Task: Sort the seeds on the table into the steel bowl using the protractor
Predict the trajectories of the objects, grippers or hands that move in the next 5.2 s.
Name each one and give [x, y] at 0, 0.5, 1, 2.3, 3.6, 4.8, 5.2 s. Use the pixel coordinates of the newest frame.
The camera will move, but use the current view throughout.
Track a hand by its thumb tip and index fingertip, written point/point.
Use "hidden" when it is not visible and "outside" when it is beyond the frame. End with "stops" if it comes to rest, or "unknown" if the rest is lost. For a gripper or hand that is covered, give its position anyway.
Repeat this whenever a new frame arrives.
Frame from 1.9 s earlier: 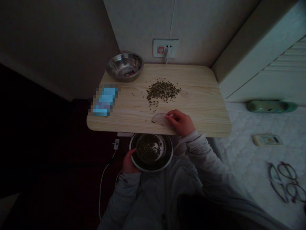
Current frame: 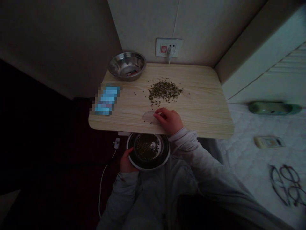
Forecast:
clear plastic protractor: [150, 117] [148, 128] [163, 118] [189, 96] [158, 105] [157, 107] [152, 110]
large steel bowl with seeds: [148, 149] [147, 149] [155, 153] [154, 151] stops
left hand: [135, 148]/[137, 145] [134, 148]/[137, 144] [142, 149]/[145, 147] [142, 148]/[144, 146] [140, 149]/[138, 147] [138, 147]/[138, 144] [138, 146]/[140, 144]
right hand: [155, 115]/[156, 115] [152, 130]/[153, 128] [168, 116]/[170, 118] [196, 93]/[197, 95] [163, 102]/[161, 101] [162, 103]/[160, 103] [157, 108]/[156, 107]

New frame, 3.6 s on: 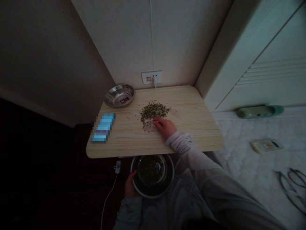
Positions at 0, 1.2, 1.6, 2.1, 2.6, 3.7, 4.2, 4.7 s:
clear plastic protractor: [150, 126] [149, 129] [145, 132] [141, 141] [142, 153] [158, 115] [154, 115] [153, 122]
large steel bowl with seeds: [153, 173] [152, 172] [151, 172] [148, 171] [146, 170] [154, 171] stops
left hand: [138, 173]/[137, 171] [136, 170]/[136, 167] [137, 169]/[138, 167] [133, 168]/[134, 166] [133, 168]/[132, 167] [140, 167]/[142, 165] stops
right hand: [153, 123]/[153, 122] [153, 125]/[152, 124] [148, 130]/[148, 128] [143, 137]/[143, 135] [142, 152]/[142, 148] [162, 117]/[162, 112] [160, 118]/[159, 115] [159, 121]/[158, 117]

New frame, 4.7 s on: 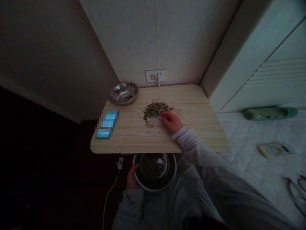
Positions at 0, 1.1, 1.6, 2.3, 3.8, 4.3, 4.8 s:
clear plastic protractor: [155, 121] [153, 131] [152, 138] [159, 128] [162, 110] [162, 116] [161, 121]
large steel bowl with seeds: [154, 169] [159, 170] [159, 170] [158, 170] [163, 170] stops
left hand: [141, 164]/[141, 163] [144, 164]/[147, 162] [144, 164]/[147, 162] [144, 164]/[145, 162] [149, 162]/[151, 161] [147, 163]/[151, 162] [149, 164]/[150, 164]
right hand: [162, 120]/[160, 116] [159, 127]/[157, 125] [157, 135]/[155, 133] [166, 125]/[163, 122] [168, 112]/[165, 108] [168, 115]/[165, 112] [168, 121]/[164, 119]

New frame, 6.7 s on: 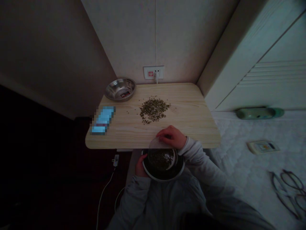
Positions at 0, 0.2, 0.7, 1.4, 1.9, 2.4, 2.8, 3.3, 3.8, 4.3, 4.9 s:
clear plastic protractor: [155, 144] [153, 145] [142, 148] [154, 114] [153, 121] [152, 125] [152, 127] [153, 129] [155, 126] [157, 127] [166, 133]
large steel bowl with seeds: [164, 161] [165, 161] [163, 161] [160, 162] [157, 163] [157, 163] [158, 164] [158, 164] [158, 164] stops
left hand: [149, 154]/[153, 151] [151, 154]/[154, 153] [149, 154]/[151, 151] [146, 156]/[148, 154] [143, 157]/[144, 155] [143, 157]/[144, 155] [143, 158]/[145, 155] [143, 158]/[145, 156] [144, 158]/[146, 157] stops
right hand: [160, 140]/[156, 138] [159, 140]/[155, 138] [149, 147]/[144, 145] [161, 115]/[158, 112] [161, 117]/[157, 116] [160, 121]/[155, 119] [159, 122]/[155, 120] [159, 124]/[154, 122] [162, 121]/[158, 119] [166, 124]/[162, 122] [175, 131]/[172, 128]

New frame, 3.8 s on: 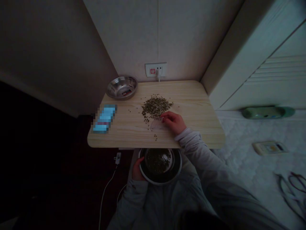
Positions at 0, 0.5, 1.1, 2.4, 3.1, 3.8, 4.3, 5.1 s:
clear plastic protractor: [157, 125] [159, 126] [168, 132] [161, 133] [161, 134] [161, 136] [157, 144] [156, 124]
right hand: [165, 120]/[161, 117] [168, 123]/[165, 121] [177, 130]/[174, 127] [170, 132]/[167, 128] [169, 132]/[167, 130] [169, 134]/[166, 132] [165, 141]/[162, 139] [162, 120]/[158, 118]

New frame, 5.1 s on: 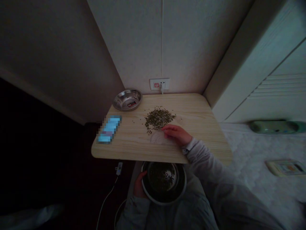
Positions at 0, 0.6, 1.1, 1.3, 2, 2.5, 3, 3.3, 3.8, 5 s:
clear plastic protractor: [158, 137] [169, 119] [177, 116] [178, 115] [161, 128] [160, 137] [159, 136] [159, 136] [158, 137] [161, 139]
right hand: [164, 132]/[161, 131] [178, 121]/[174, 117] [184, 119]/[183, 114] [186, 119]/[185, 114] [169, 132]/[165, 127] [168, 134]/[163, 131] stops

